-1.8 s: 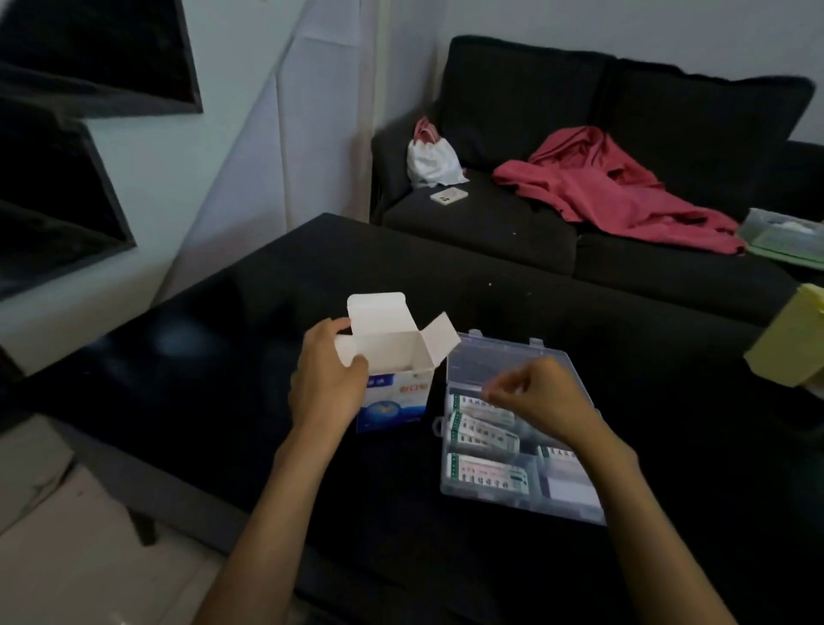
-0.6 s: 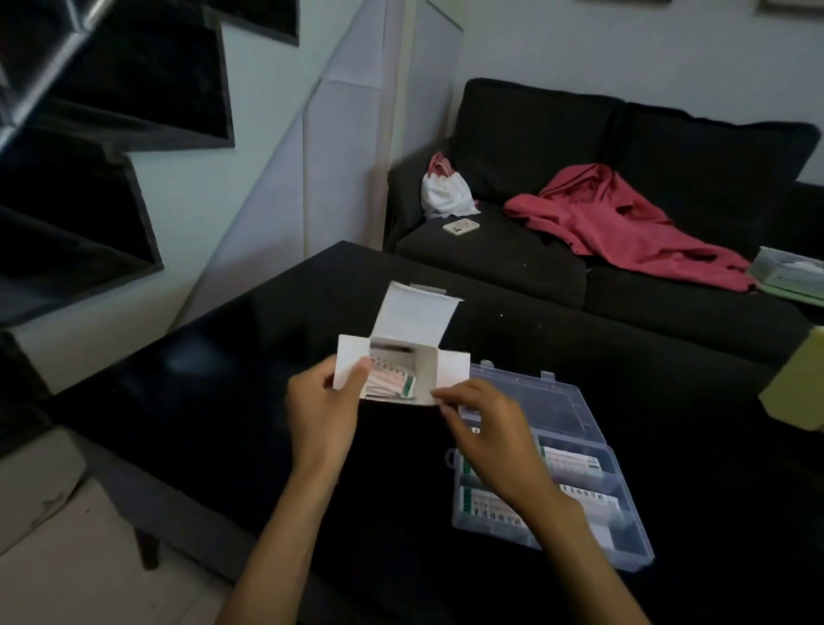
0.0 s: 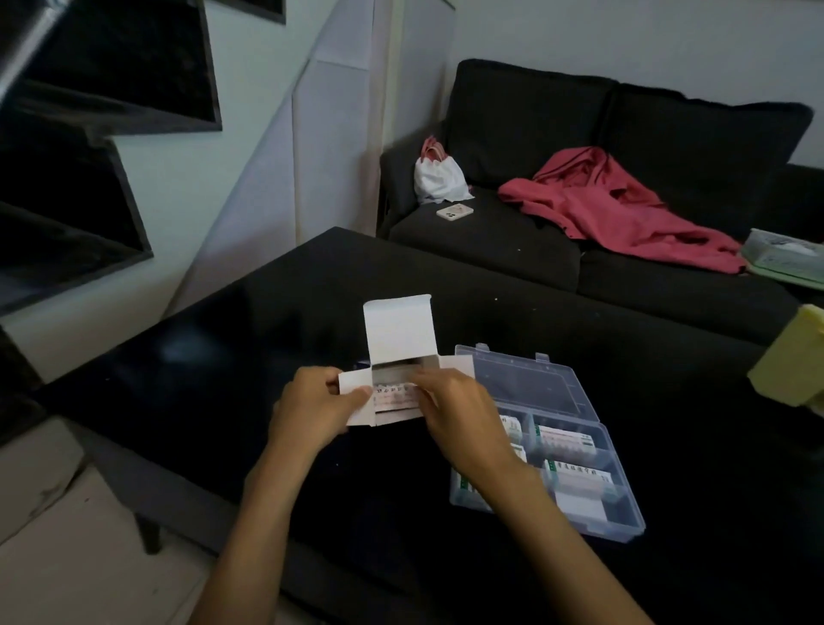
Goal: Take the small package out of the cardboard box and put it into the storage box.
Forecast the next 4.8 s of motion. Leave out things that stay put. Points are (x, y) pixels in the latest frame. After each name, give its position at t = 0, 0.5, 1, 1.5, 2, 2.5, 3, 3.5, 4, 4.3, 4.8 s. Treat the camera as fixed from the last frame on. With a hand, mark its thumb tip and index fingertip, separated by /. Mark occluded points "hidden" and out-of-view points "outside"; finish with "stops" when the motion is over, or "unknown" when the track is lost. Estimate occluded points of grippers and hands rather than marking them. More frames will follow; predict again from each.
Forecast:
blue and white cardboard box: (403, 383) (401, 380) (390, 394) (382, 392) stops
small bunch of wrapped bandages: (397, 394) (387, 399) (415, 347) (525, 397) (598, 419) (576, 460) (567, 471) (585, 475) (585, 475) hidden hidden
white and green wrapped bandage: hidden hidden hidden hidden (572, 416) (548, 404) (563, 398) (591, 447) (586, 463) (577, 470) (589, 474)
left hand: (369, 386)/(365, 388) (364, 379)/(362, 378) (346, 356)/(343, 367) (514, 378)/(509, 366) (561, 411)/(560, 384) (519, 387)/(525, 375) (533, 392)/(547, 382) (566, 432)/(594, 434) (537, 407)/(555, 404) (554, 433)/(539, 450) (572, 447)/(545, 468)
right hand: (410, 388)/(396, 373) (393, 391)/(395, 380) (429, 355)/(411, 350) (541, 398)/(522, 381) (598, 421)/(588, 418) (581, 443)/(567, 439) (568, 458)/(569, 450) (586, 441)/(576, 426) (584, 448)/(581, 448) (577, 457)/(581, 455) (602, 439)/(606, 440)

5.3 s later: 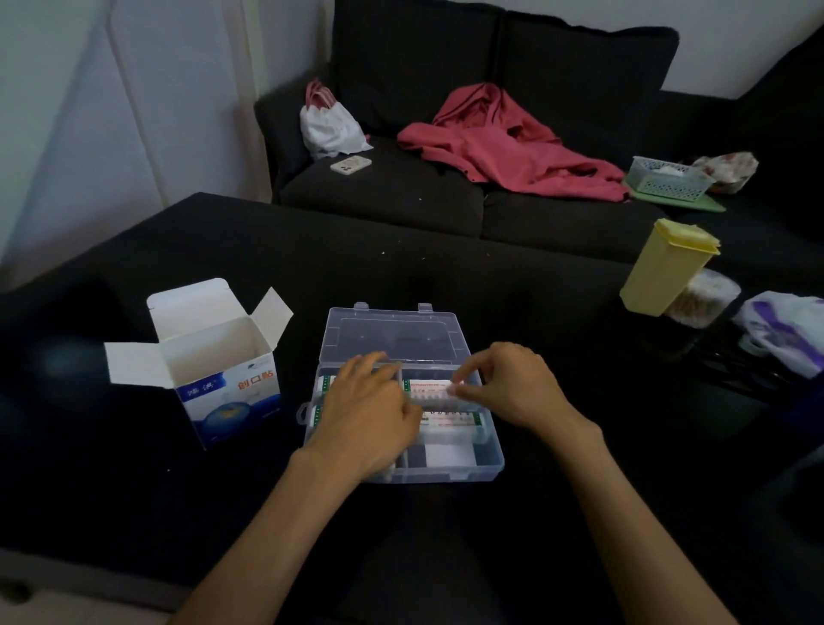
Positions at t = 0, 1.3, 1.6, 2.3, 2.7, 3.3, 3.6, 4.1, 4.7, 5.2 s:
blue and white cardboard box: (221, 375) (255, 359) (254, 363) (250, 346) (236, 365) (227, 367) stops
stack of wrapped bandages: hidden hidden hidden hidden (214, 333) (370, 311) (405, 375) (418, 375) (424, 385) (384, 348)
white and green wrapped bandage: hidden hidden hidden hidden hidden hidden hidden (412, 361) (434, 367) (450, 405)
left hand: (422, 396)/(411, 414) (197, 347)/(196, 338) (191, 350)/(192, 343) (182, 329)/(184, 325) (154, 331)/(160, 327) (287, 304)/(346, 363) (397, 338)/(411, 373) (413, 378)/(420, 354) (430, 389)/(435, 355) (383, 356)/(376, 322)
right hand: (444, 386)/(448, 381) (247, 378)/(228, 369) (249, 376)/(249, 361) (240, 359)/(233, 346) (241, 338)/(244, 342) (394, 342)/(390, 331) (432, 390)/(424, 379) (444, 406)/(429, 387) (449, 384)/(440, 360) (459, 394)/(445, 387)

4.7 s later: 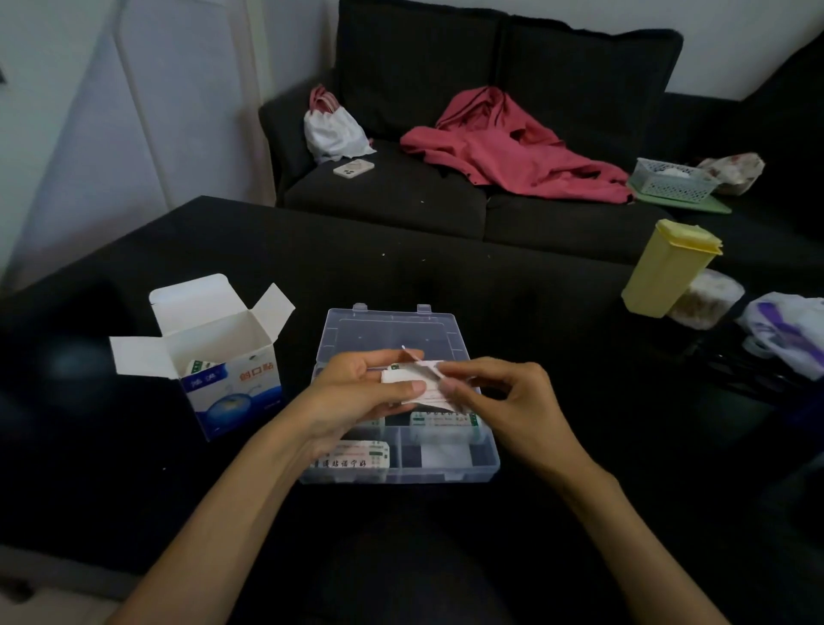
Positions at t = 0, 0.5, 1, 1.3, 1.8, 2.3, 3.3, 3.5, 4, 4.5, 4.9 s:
stack of wrapped bandages: (418, 385) (380, 349) (385, 357) (414, 385) (414, 395) (407, 401) (364, 367) (364, 367) (374, 372) stops
white and green wrapped bandage: (427, 367) (446, 405) (438, 420) hidden hidden hidden hidden hidden hidden hidden hidden
white and green wrapped bandage: hidden hidden hidden hidden (411, 367) (409, 361) (433, 414) (434, 419) (446, 417) stops
left hand: (424, 390)/(430, 355) (379, 356)/(372, 322) (384, 366)/(386, 329) (415, 380)/(418, 355) (417, 383)/(417, 363) (408, 394)/(411, 372) (361, 356)/(360, 335) (362, 356)/(359, 336) (375, 362)/(373, 340) stops
right hand: (444, 384)/(435, 360) (456, 395)/(442, 387) (442, 386)/(441, 374) (423, 367)/(423, 348) (429, 369)/(417, 351) (431, 371)/(417, 363) (447, 400)/(426, 398) (439, 406)/(432, 397) (451, 382)/(460, 372) (449, 419)/(478, 402) (469, 412)/(489, 394)

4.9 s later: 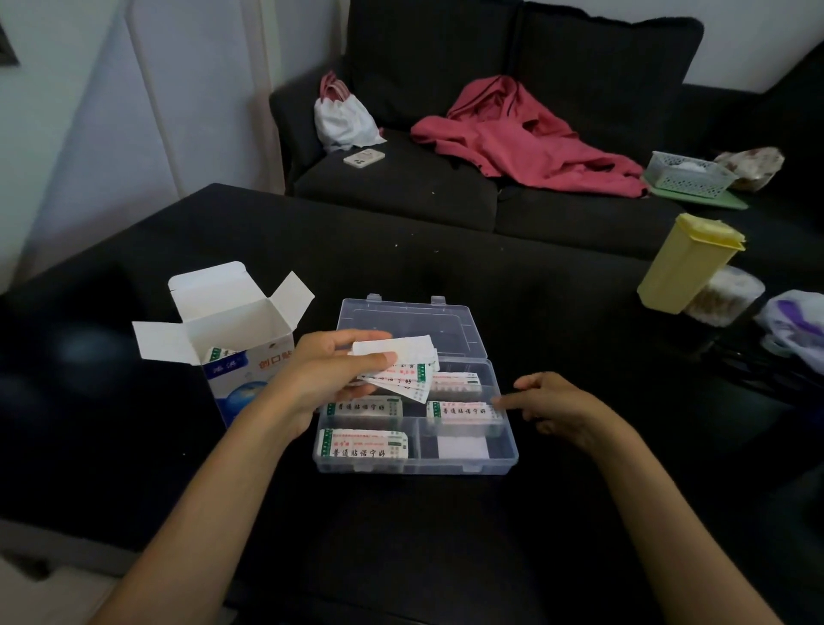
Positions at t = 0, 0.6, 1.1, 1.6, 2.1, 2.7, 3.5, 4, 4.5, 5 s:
stack of wrapped bandages: (397, 365) (388, 355) (418, 387) (396, 370) (375, 349) (406, 353) (422, 352) (416, 350) (375, 329) (383, 336)
white and green wrapped bandage: hidden hidden (413, 360) (463, 353) (457, 407) (456, 411) (456, 411) (456, 411) hidden hidden
white and green wrapped bandage: hidden hidden hidden hidden hidden hidden hidden (448, 346) (469, 389) (454, 409)
left hand: (398, 356)/(396, 333) (388, 343)/(384, 321) (425, 381)/(426, 357) (395, 369)/(395, 336) (372, 339)/(369, 312) (407, 347)/(405, 323) (426, 356)/(430, 351) (423, 350)/(423, 338) (381, 327)/(382, 318) (392, 335)/(393, 327)
right hand: (486, 404)/(506, 387) (431, 371)/(428, 389) (430, 367)/(419, 350) (482, 353)/(471, 341) (468, 391)/(456, 386) (432, 342)/(438, 335) (436, 346)/(431, 347) (447, 348)/(439, 342) (475, 376)/(453, 372) (460, 406)/(455, 392)

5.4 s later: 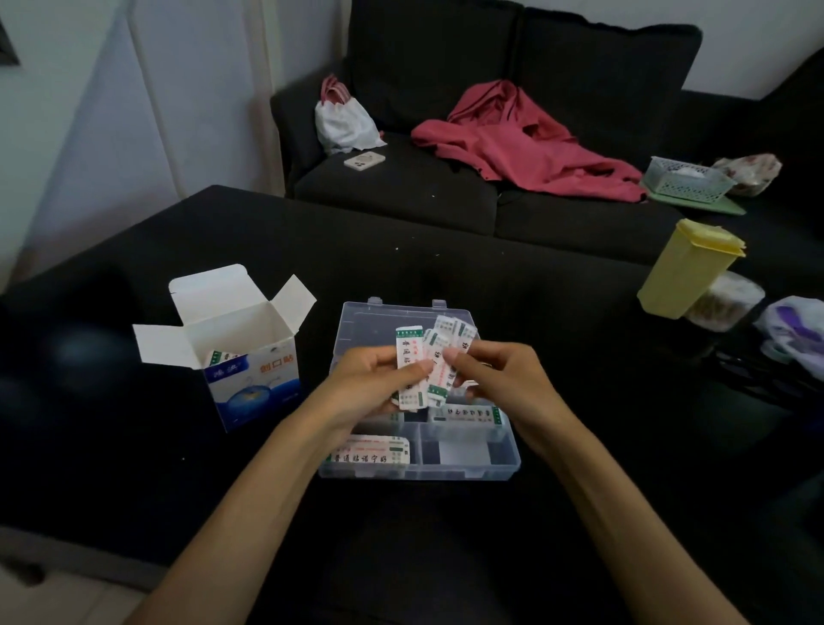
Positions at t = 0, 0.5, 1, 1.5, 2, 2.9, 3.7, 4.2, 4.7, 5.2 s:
stack of wrapped bandages: (431, 362) (431, 348) (421, 348) (442, 350) (456, 409) (451, 414) (467, 417) stops
left hand: (431, 366)/(436, 357) (426, 350)/(431, 344) (426, 348)/(430, 347) (430, 338)/(425, 315) (423, 378)/(441, 357) (417, 393)/(437, 393) (426, 406)/(443, 405) (350, 336)/(369, 330) (357, 341)/(376, 335) (388, 351)/(406, 353)
right hand: (443, 354)/(436, 359) (452, 334)/(439, 339) (435, 348)/(427, 331) (458, 369)/(437, 337) (473, 399)/(460, 389) (462, 401)/(459, 394) (490, 419)/(498, 409) (429, 357)/(434, 339) (419, 367)/(425, 352) (424, 379)/(422, 374)

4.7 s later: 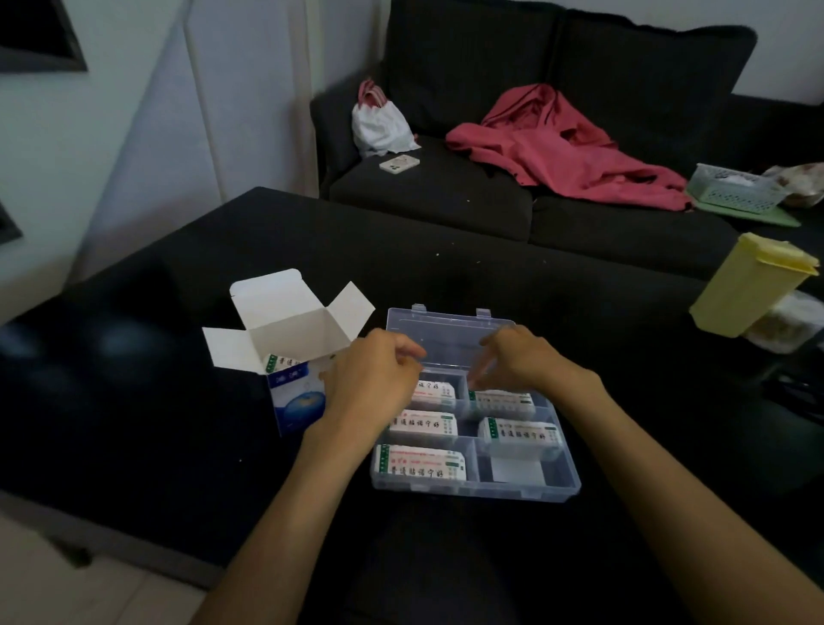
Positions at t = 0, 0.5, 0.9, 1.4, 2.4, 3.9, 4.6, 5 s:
blue and white cardboard box: (297, 362) (297, 362) (297, 362) (297, 362) (297, 362) (312, 348) (309, 360) (300, 370)
fanned bunch of wrapped bandages: hidden hidden hidden hidden hidden hidden (308, 339) (344, 292)
left hand: (414, 352)/(431, 346) (442, 363)/(459, 365) (480, 372)/(472, 402) (498, 368)/(488, 403) (385, 275)/(402, 271) (279, 316)/(280, 329) (262, 312)/(263, 324) (239, 304)/(216, 288)
right hand: (468, 379)/(473, 363) (472, 391)/(471, 386) (508, 371)/(507, 364) (537, 398)/(541, 392) (486, 352)/(491, 347) (294, 350)/(291, 333) (323, 338)/(322, 329) (344, 305)/(332, 312)

